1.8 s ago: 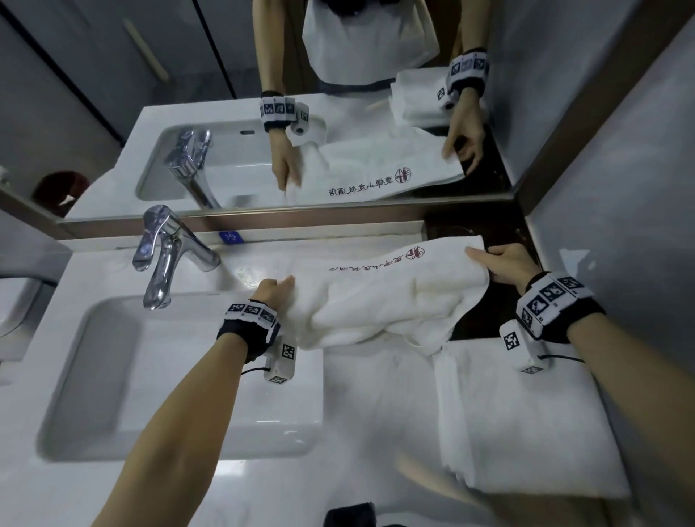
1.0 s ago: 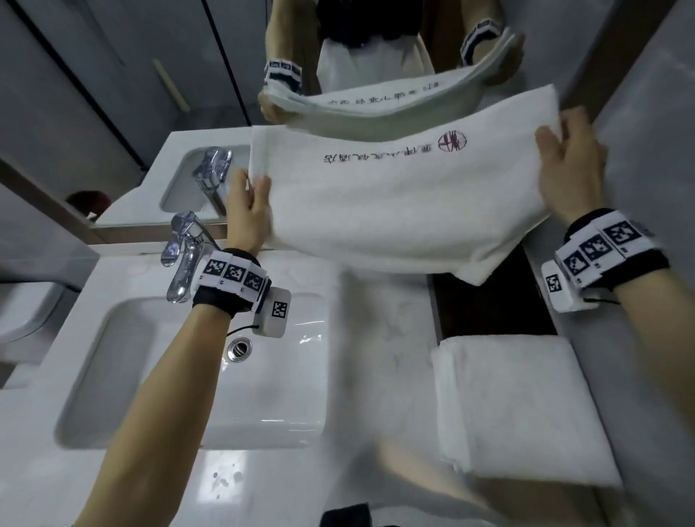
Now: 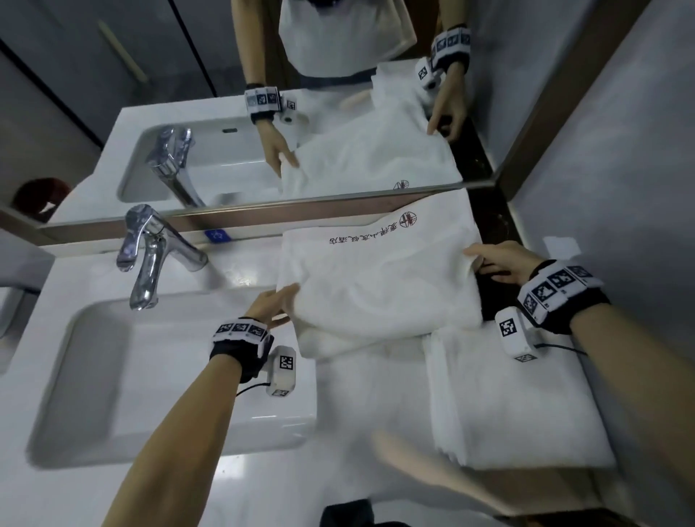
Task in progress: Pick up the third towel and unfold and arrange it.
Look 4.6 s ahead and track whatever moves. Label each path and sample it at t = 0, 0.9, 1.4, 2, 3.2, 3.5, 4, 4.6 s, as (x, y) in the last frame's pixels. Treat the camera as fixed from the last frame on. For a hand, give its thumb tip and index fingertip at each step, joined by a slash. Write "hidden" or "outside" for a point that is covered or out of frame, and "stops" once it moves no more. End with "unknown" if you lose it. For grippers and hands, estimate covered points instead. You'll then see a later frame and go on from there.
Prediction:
white towel with red logo: (380, 274) (380, 278) (373, 269) (372, 289) (395, 328) (397, 322) (397, 311) (395, 312)
left hand: (298, 285)/(298, 294) (318, 344)/(284, 330) (282, 316)/(285, 309) (292, 326)/(288, 335) (285, 387)/(276, 390) (298, 340)/(291, 363) (290, 314)/(286, 319) (294, 348)/(287, 355)
right hand: (463, 251)/(468, 264) (446, 312)/(482, 325) (449, 266)/(468, 260) (447, 321)/(485, 319) (525, 347)/(541, 361) (500, 295)/(509, 309) (495, 275)/(507, 273) (514, 329)/(514, 334)

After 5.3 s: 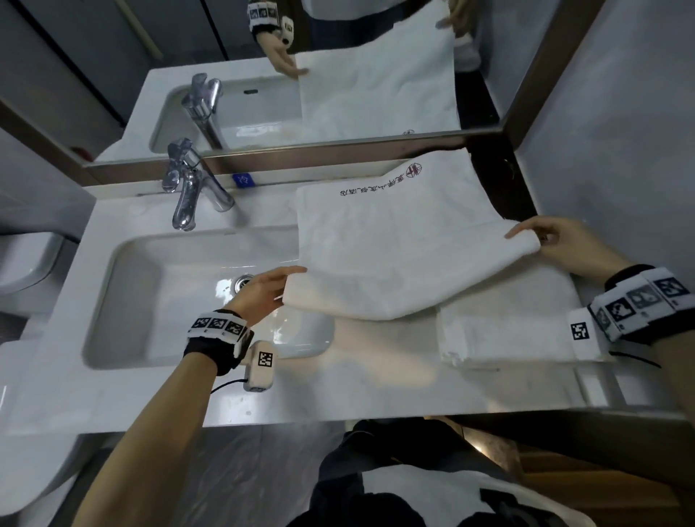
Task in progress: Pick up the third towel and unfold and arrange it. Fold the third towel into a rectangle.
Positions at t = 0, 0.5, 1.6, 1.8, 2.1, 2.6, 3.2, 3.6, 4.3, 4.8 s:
white towel with red logo: (400, 239) (391, 197) (395, 180) (412, 126) (417, 197) (419, 194) (404, 193) (403, 195) (410, 192) (427, 181)
left hand: (289, 292)/(304, 275) (280, 208)/(288, 213) (305, 174)/(300, 169) (289, 175)/(287, 153) (287, 218)/(302, 204) (340, 202)/(330, 213) (402, 206)/(392, 182) (370, 221)/(343, 190) (414, 234)/(407, 183) (426, 236)/(413, 173)
right hand: (519, 253)/(509, 241) (495, 146)/(492, 145) (470, 139)/(471, 132) (518, 117)/(515, 97) (532, 166)/(515, 172) (481, 175)/(508, 180) (413, 198)/(411, 168) (443, 193)/(443, 166) (473, 187)/(481, 193) (472, 156)/(474, 142)

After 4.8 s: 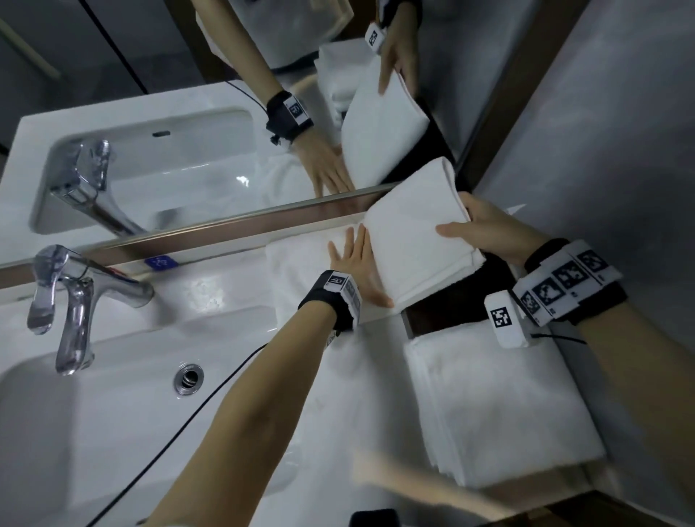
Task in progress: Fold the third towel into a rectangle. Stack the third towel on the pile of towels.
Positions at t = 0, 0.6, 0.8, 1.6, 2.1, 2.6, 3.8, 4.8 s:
white towel with red logo: (386, 250) (317, 277) (320, 270) (317, 279) (304, 307) (307, 362) (483, 428) (409, 472)
pile of folded white towels: (502, 402) (502, 402) (502, 402) (502, 402) (502, 402) (502, 402) (502, 402) (405, 462)
left hand: (393, 307)/(368, 231) (271, 300)/(256, 296) (278, 310)/(268, 309) (305, 282)/(293, 253) (273, 330)/(253, 336) (253, 376)/(263, 379) (426, 456)/(408, 469) (361, 483)/(283, 459)
right hand: (435, 228)/(434, 205) (307, 264)/(319, 227) (276, 290)/(296, 251) (320, 282)/(324, 250) (340, 307)/(358, 281) (336, 364)/(346, 344) (540, 444)/(545, 411) (452, 444)/(461, 384)

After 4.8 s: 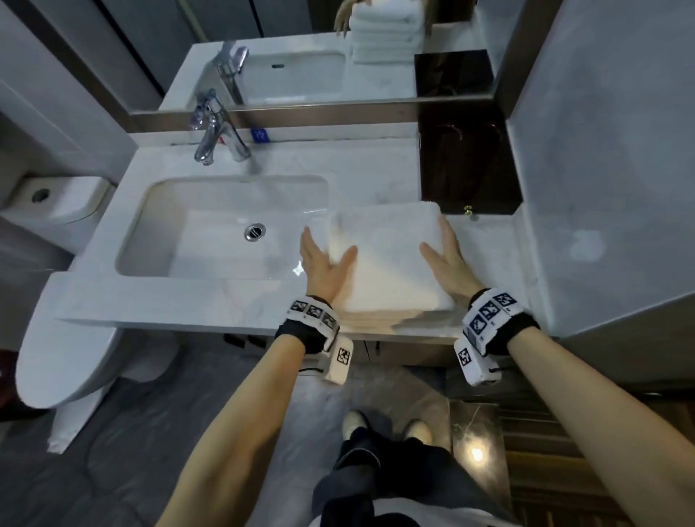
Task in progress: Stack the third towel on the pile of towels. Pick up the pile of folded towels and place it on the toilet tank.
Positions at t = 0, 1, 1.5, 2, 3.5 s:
white towel with red logo: (388, 255) (365, 316) (134, 360) outside outside
pile of folded white towels: (389, 272) (368, 328) (151, 369) outside outside
left hand: (354, 247)/(309, 231) (322, 321)/(336, 330) (69, 404)/(106, 388) outside outside
right hand: (422, 244)/(442, 218) (398, 321)/(395, 327) (156, 356)/(208, 336) outside outside

